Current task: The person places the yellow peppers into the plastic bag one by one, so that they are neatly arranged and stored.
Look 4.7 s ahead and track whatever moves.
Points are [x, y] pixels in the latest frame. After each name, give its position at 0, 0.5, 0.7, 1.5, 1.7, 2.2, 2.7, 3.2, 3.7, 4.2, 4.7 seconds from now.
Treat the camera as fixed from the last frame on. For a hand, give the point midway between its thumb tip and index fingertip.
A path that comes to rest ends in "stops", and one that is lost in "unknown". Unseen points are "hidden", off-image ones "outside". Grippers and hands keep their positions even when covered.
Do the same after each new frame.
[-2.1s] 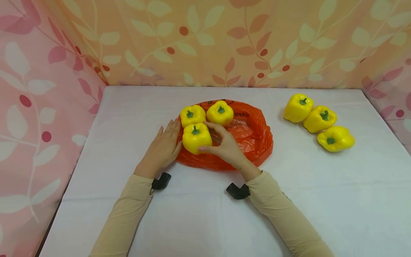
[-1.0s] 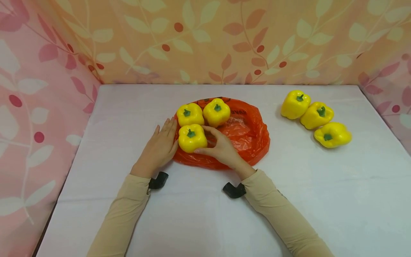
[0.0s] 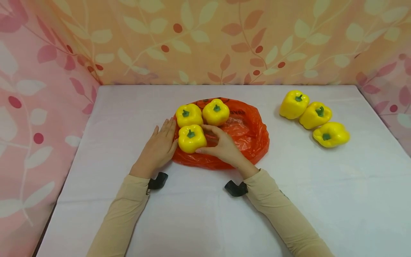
right hand: [197, 137] [204, 136] [213, 135] [254, 136] [265, 136] [279, 133] [281, 132] [287, 131] [315, 125] [350, 125] [353, 132]

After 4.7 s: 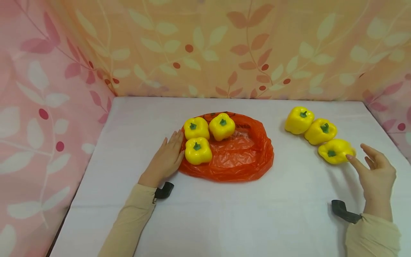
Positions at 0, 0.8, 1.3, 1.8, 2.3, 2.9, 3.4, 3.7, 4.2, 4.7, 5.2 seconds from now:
yellow bell pepper: [336, 151] [337, 152] [337, 153] [334, 153] [333, 154] [321, 156] [322, 155] [322, 154] [321, 154] [323, 152] [322, 150]
right hand: [359, 150] [351, 151] [350, 151] [348, 149] [347, 152] [337, 154] [334, 152] [329, 152] [327, 151] [328, 149] [327, 147]

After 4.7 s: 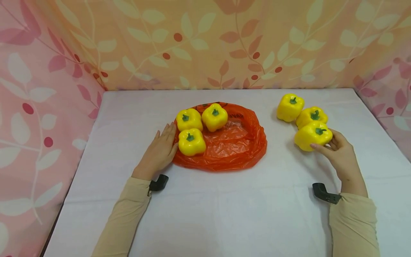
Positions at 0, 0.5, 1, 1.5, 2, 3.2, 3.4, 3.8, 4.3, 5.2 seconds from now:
yellow bell pepper: [313, 136] [312, 134] [309, 133] [301, 133] [295, 133] [279, 133] [273, 133] [265, 132] [257, 130] [231, 129]
right hand: [319, 134] [318, 133] [315, 133] [307, 132] [301, 132] [284, 133] [278, 134] [270, 132] [261, 130] [235, 129]

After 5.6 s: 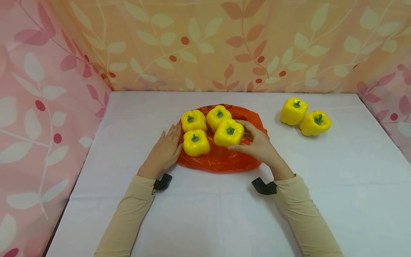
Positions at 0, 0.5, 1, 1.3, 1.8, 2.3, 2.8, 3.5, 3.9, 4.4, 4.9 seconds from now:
yellow bell pepper: [229, 133] [225, 138] [223, 139] [223, 140] stops
right hand: [231, 134] [227, 139] [226, 139] [225, 140] [226, 139] [226, 138] [225, 139] [228, 136] [237, 131] [254, 124] [274, 119]

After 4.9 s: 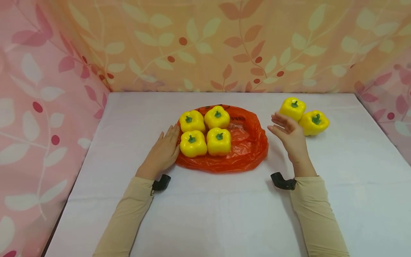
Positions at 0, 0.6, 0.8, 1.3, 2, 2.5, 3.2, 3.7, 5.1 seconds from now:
yellow bell pepper: [314, 123] [314, 123] [314, 123] [314, 123] [314, 123] [313, 122] [313, 123] [314, 125] [326, 113]
right hand: [272, 119] [297, 116] [305, 116] [317, 117] [329, 121] [323, 119] [319, 120] [320, 121] [334, 110]

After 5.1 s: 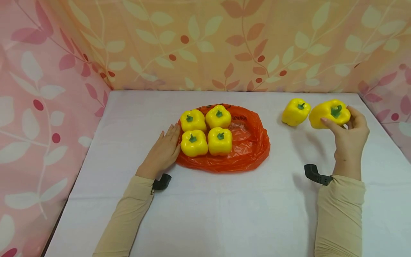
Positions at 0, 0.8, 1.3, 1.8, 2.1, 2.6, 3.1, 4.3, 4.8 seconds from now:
yellow bell pepper: [329, 114] [312, 111] [299, 111] [283, 114] [271, 115] [256, 116] [248, 116] [244, 119] [242, 122]
right hand: [338, 110] [318, 106] [304, 108] [287, 111] [276, 112] [260, 112] [252, 112] [245, 117] [244, 120]

